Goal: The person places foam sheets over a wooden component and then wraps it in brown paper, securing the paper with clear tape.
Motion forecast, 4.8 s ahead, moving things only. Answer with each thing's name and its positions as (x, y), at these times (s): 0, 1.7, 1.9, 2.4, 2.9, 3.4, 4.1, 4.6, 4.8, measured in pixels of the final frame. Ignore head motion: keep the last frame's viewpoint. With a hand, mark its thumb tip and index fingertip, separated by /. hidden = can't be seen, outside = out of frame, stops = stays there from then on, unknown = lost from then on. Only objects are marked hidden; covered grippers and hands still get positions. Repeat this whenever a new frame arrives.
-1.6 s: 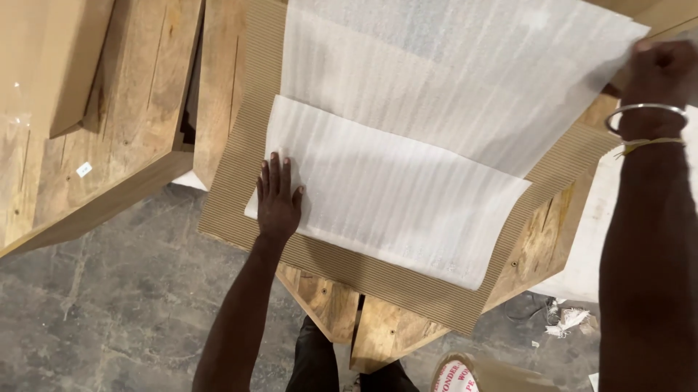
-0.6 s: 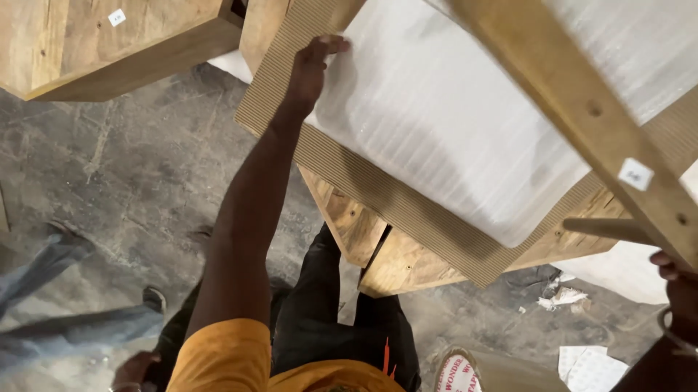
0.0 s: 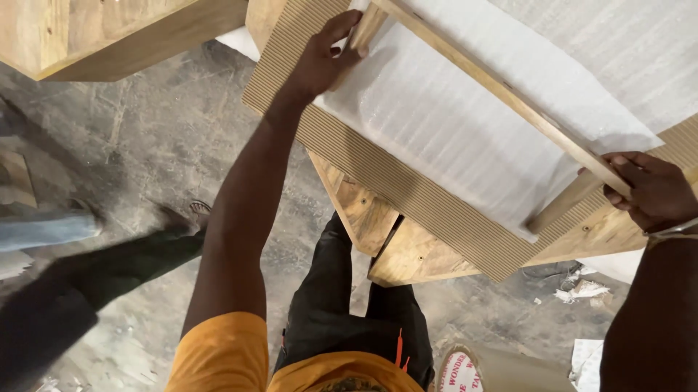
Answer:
wooden rail with two legs: (502, 93) hidden (617, 164) (512, 112) (501, 110) (498, 106) (489, 98) (494, 93) (495, 91)
left hand: (362, 46)/(357, 13) (360, 56)/(366, 15) (364, 55)/(378, 16) (388, 8)/(392, 16) (396, 38)/(396, 23) (397, 62)/(365, 36) (387, 72)/outside (374, 77)/(358, 9) (364, 69)/(356, 11)

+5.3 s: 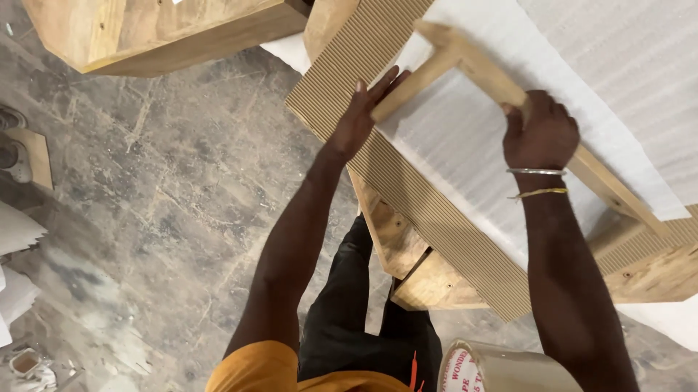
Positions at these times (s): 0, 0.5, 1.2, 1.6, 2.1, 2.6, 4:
wooden rail with two legs: (545, 131) (560, 143) (559, 149) (572, 152) (551, 151) (555, 160) (548, 146)
white foam sheet: (556, 82) (556, 90) (579, 163) (592, 161) stops
left hand: (362, 84)/(398, 70) (413, 102)/(408, 74) (428, 106)/(421, 79) (428, 103)/(420, 78) (423, 104)/(413, 80) (426, 110)/(416, 77) (413, 103)/(405, 79)
right hand: (508, 112)/(527, 104) (516, 116)/(533, 106) (566, 159)/(620, 155) (578, 256)/(613, 274) (548, 245)/(616, 268) (551, 244)/(605, 265) (576, 240)/(618, 245)

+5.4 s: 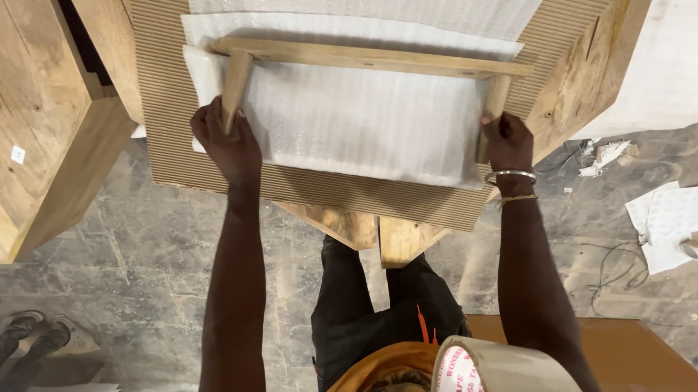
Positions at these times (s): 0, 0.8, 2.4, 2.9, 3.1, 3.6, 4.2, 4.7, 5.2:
wooden rail with two legs: (371, 59) (352, 48) (361, 31) (356, 34) (351, 28) (345, 35) hidden hidden hidden
white foam sheet: (365, 71) (365, 71) (365, 71) (365, 71) (358, 79) (343, 99) (337, 114) (352, 104) (338, 97)
left hand: (238, 113)/(218, 98) (197, 113)/(192, 103) (215, 93)/(198, 88) (213, 95)/(197, 87) (210, 92)/(195, 85) (214, 90)/(199, 83) (211, 91)/(199, 74) (160, 127)/(165, 90) (301, 141)/(284, 143)
right hand: (482, 119)/(488, 121) (470, 108)/(473, 109) (476, 99)/(494, 98) outside unknown

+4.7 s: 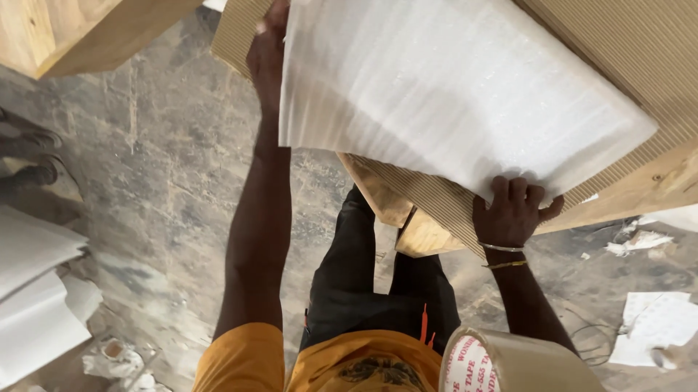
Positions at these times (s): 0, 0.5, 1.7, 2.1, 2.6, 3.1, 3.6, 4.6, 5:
white foam sheet: (458, 98) (452, 85) (465, 76) (457, 82) (460, 88) (471, 89) (458, 66) (462, 69) (474, 56)
left hand: (264, 29)/outside (383, 110)/(361, 102) (305, 5)/outside (299, 65)/(282, 67) (359, 114)/(323, 126) (382, 105)/(400, 122) (376, 106)/(389, 106) (402, 91)/(401, 121) (403, 80)/(404, 104)
right hand: (484, 191)/(494, 193) (484, 184)/(496, 188) (488, 185)/(503, 185) (488, 183)/(504, 183) (492, 186)/(504, 186) (497, 196)/(512, 191) (529, 53)/(588, 7) (526, 51)/(554, 26) (538, 38)/(568, 13)

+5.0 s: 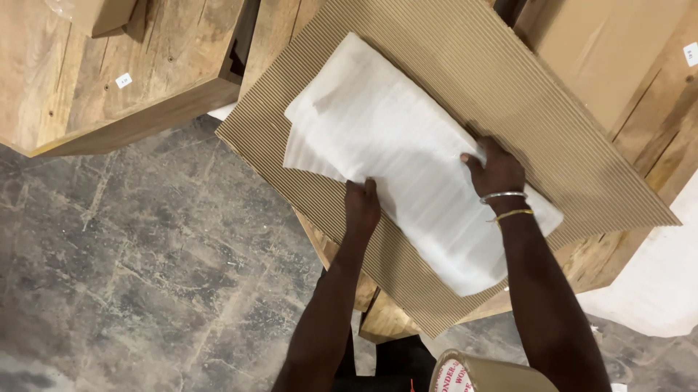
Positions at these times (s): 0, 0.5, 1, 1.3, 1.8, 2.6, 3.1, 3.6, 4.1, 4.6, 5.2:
white foam sheet: (420, 167) (420, 160) (427, 162) (424, 163) (437, 167) (456, 188) (466, 186) (459, 174) (452, 169) (446, 165) (428, 155)
brown corrugated paper sheet: (458, 109) (458, 109) (458, 109) (458, 109) (486, 149) (402, 221) (440, 224) (471, 239) (485, 227) (493, 221) (488, 219)
left hand: (370, 178)/(371, 196) (374, 175)/(367, 189) (371, 182)/(368, 189) (342, 219)/(329, 218) (340, 206)/(321, 211) (372, 214)/(379, 219) (401, 182)/(410, 204) (398, 173)/(400, 201) (438, 244)/(443, 209) (430, 247)/(438, 224) (438, 246)/(443, 226)
right hand: (463, 157)/(480, 143) (460, 158)/(492, 126) (384, 205)/(387, 194) (388, 200)/(389, 192) (396, 192)/(395, 193) (412, 211)/(415, 203) (414, 206)/(423, 235) (464, 250)/(485, 240) (559, 235)/(584, 230) (579, 221)/(565, 227) (551, 228)/(556, 229)

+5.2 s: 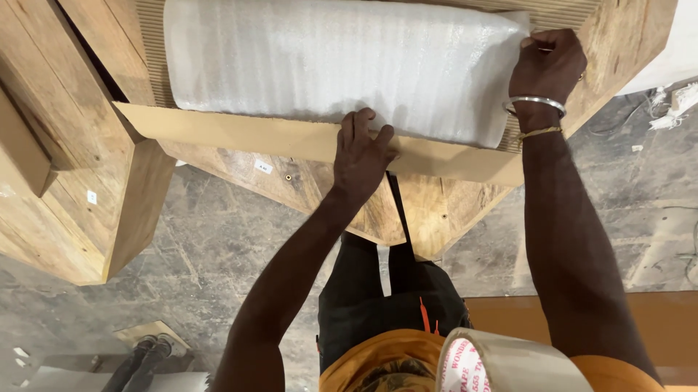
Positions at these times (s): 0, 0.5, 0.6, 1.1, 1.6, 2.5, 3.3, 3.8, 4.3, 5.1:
white foam sheet: (344, 63) (343, 67) (345, 64) (330, 73) (330, 73) hidden (226, 95) (228, 100) (227, 105) hidden
brown corrugated paper sheet: (327, 142) (314, 141) (309, 140) (332, 8) (311, 73) (446, 75) (410, 40) (383, 41) (374, 53) (369, 73)
left hand: (398, 155)/(387, 133) (398, 140)/(381, 135) (395, 139)/(380, 137) (386, 145)/(375, 141) (383, 135)/(377, 126) (348, 177)/(345, 138) (366, 138)/(357, 89) (366, 117)/(364, 86) (367, 133)/(384, 110) (340, 120)/(294, 49)
right hand: (528, 44)/(534, 41) (537, 48)/(541, 43) (527, 46)/(536, 46) outside (366, 115)/(357, 104) (347, 129)/(360, 96) (404, 84)/(408, 62) (396, 90)/(392, 74) (412, 100)/(400, 88) (396, 118)/(395, 104)

